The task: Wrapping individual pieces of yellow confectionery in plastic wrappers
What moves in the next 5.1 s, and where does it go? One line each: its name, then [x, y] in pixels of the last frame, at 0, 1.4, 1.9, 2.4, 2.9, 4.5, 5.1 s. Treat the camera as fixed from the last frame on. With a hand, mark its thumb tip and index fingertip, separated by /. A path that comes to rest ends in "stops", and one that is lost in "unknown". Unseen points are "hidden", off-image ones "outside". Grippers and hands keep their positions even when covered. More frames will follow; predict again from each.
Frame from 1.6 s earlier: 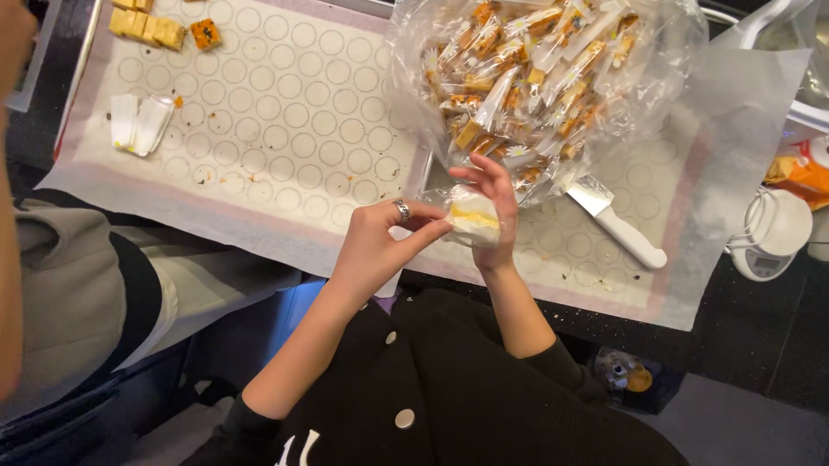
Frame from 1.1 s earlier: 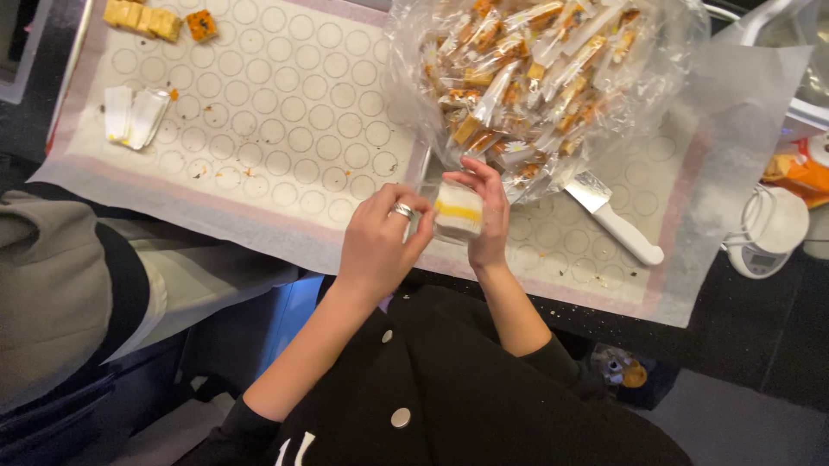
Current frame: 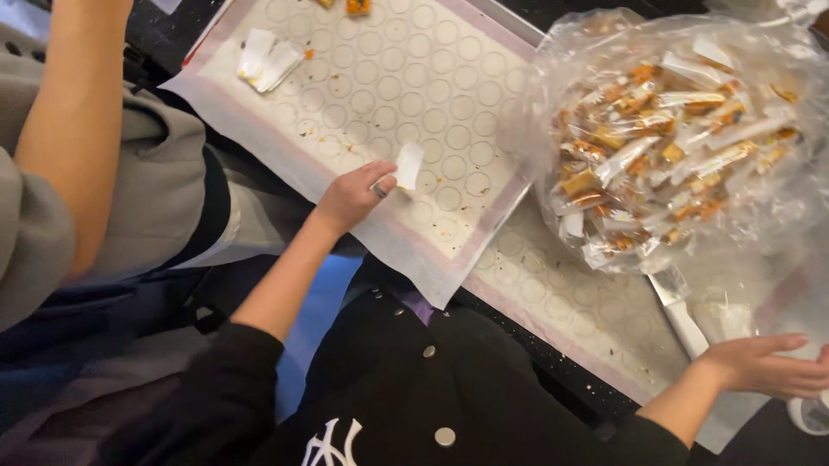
small bunch of plastic wrappers: [408, 167] [389, 159] stops
yellow confectionery piece: outside outside outside outside hidden [482, 134] [470, 147]
yellow confectionery piece: outside outside outside outside hidden [468, 122] [452, 140]
yellow confectionery piece: outside outside outside outside hidden [459, 115] [442, 136]
row of three yellow confectionery pieces: outside outside outside outside outside [449, 97] [449, 97]
orange-topped confectionery square: [358, 6] [358, 6] [358, 6] [363, 7] [369, 8] hidden [449, 36]
left hand: [391, 184]/[391, 169] [407, 198]/[388, 160] [394, 179]/[391, 179] [393, 171]/[393, 174] [393, 169]/[393, 165] [391, 176]/[390, 176] [384, 173]/[386, 171]
right hand: [807, 342]/[819, 348] [439, 175]/[436, 166] [432, 168]/[431, 161] [319, 8]/outside outside [466, 146]/[493, 128] [460, 162]/[471, 134]

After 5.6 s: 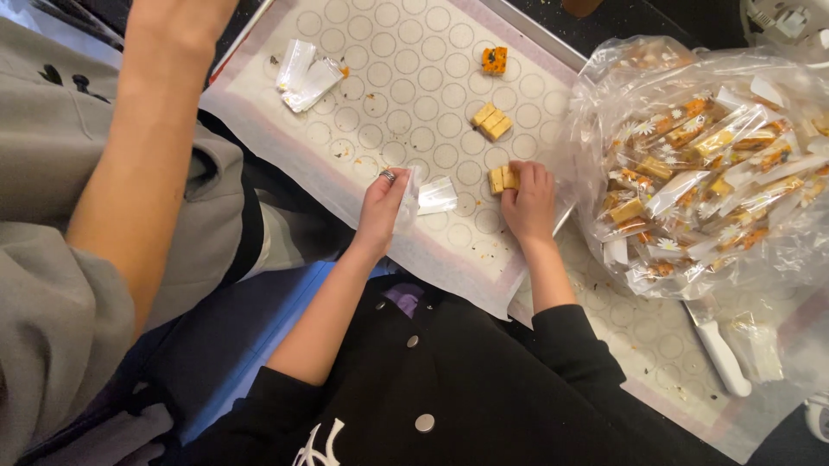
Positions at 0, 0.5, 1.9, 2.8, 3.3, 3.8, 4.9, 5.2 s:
single plastic wrapper: [409, 198] [435, 189] [458, 193] [479, 198] [472, 210] [488, 236] hidden hidden
yellow confectionery piece: [512, 176] [524, 186] [480, 198] [492, 201] [495, 210] hidden hidden hidden
left hand: [402, 176]/[409, 181] [433, 166]/[434, 173] [465, 194]/[461, 189] [484, 211]/[485, 193] [486, 225]/[483, 205] [495, 256]/[493, 223] [431, 199]/[425, 198] [430, 205]/[428, 197]
right hand: [515, 192]/[513, 164] [514, 193]/[530, 167] [481, 211]/[487, 187] [492, 211]/[496, 186] [499, 211]/[496, 181] [494, 241]/[477, 210] [648, 159]/[679, 139] [560, 200]/[563, 184]

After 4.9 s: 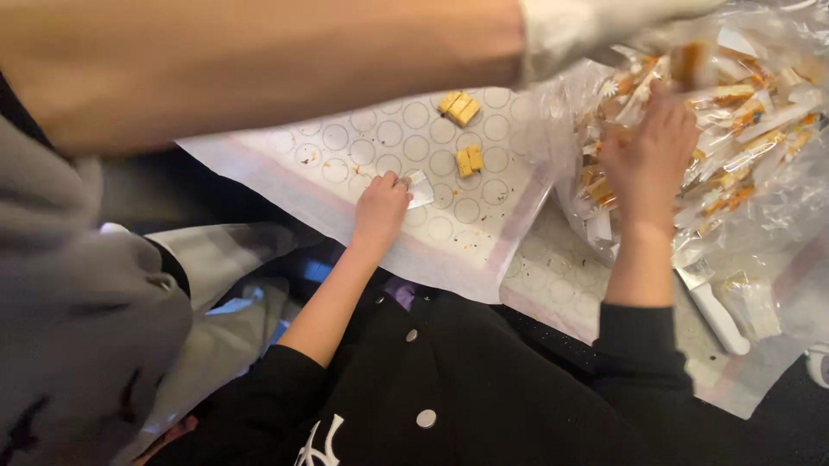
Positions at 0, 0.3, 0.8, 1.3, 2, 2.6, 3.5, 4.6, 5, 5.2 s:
single plastic wrapper: hidden hidden hidden hidden [385, 178] [402, 171] [459, 193] hidden hidden hidden
yellow confectionery piece: [475, 158] [475, 158] [469, 160] [473, 159] [474, 168] [481, 163] [483, 195] hidden hidden hidden
left hand: [406, 194]/[399, 194] [406, 199]/[403, 192] [407, 196]/[407, 189] [416, 188]/[416, 183] [395, 164]/[391, 163] [396, 163]/[394, 162] [462, 193]/[460, 192] [405, 200]/[402, 185] [398, 203]/[400, 191] [398, 197]/[399, 193]
right hand: [618, 130]/[648, 105] [532, 183]/[533, 166] [464, 177]/[472, 148] [473, 173]/[479, 147] [476, 168]/[479, 153] [482, 177]/[494, 164] [487, 204]/[489, 186] [723, 168]/[745, 139] [439, 173]/[465, 175] [443, 171]/[464, 180]

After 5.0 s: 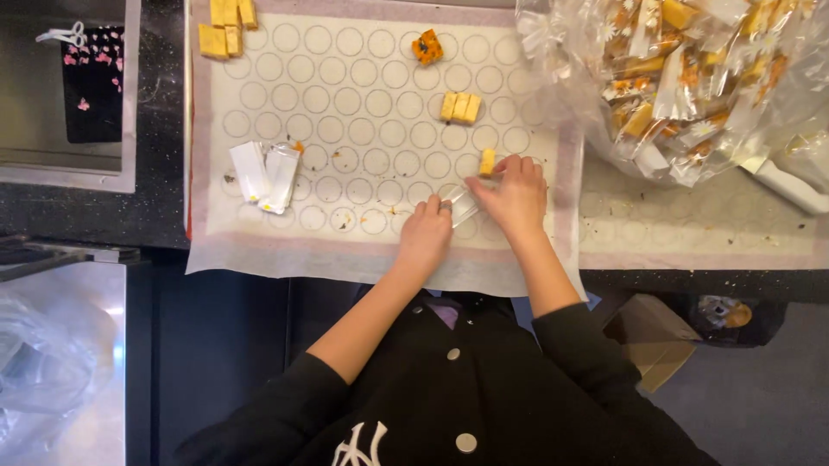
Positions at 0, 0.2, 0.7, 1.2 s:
yellow confectionery piece: [487, 162] [490, 163] [515, 175] hidden
left hand: [448, 223]/[444, 211] [445, 217]/[444, 213] [457, 211]/[461, 204] [459, 214]/[454, 212]
right hand: [477, 179]/[503, 170] [481, 176]/[503, 174] [524, 187]/[525, 177] [597, 319]/[567, 296]

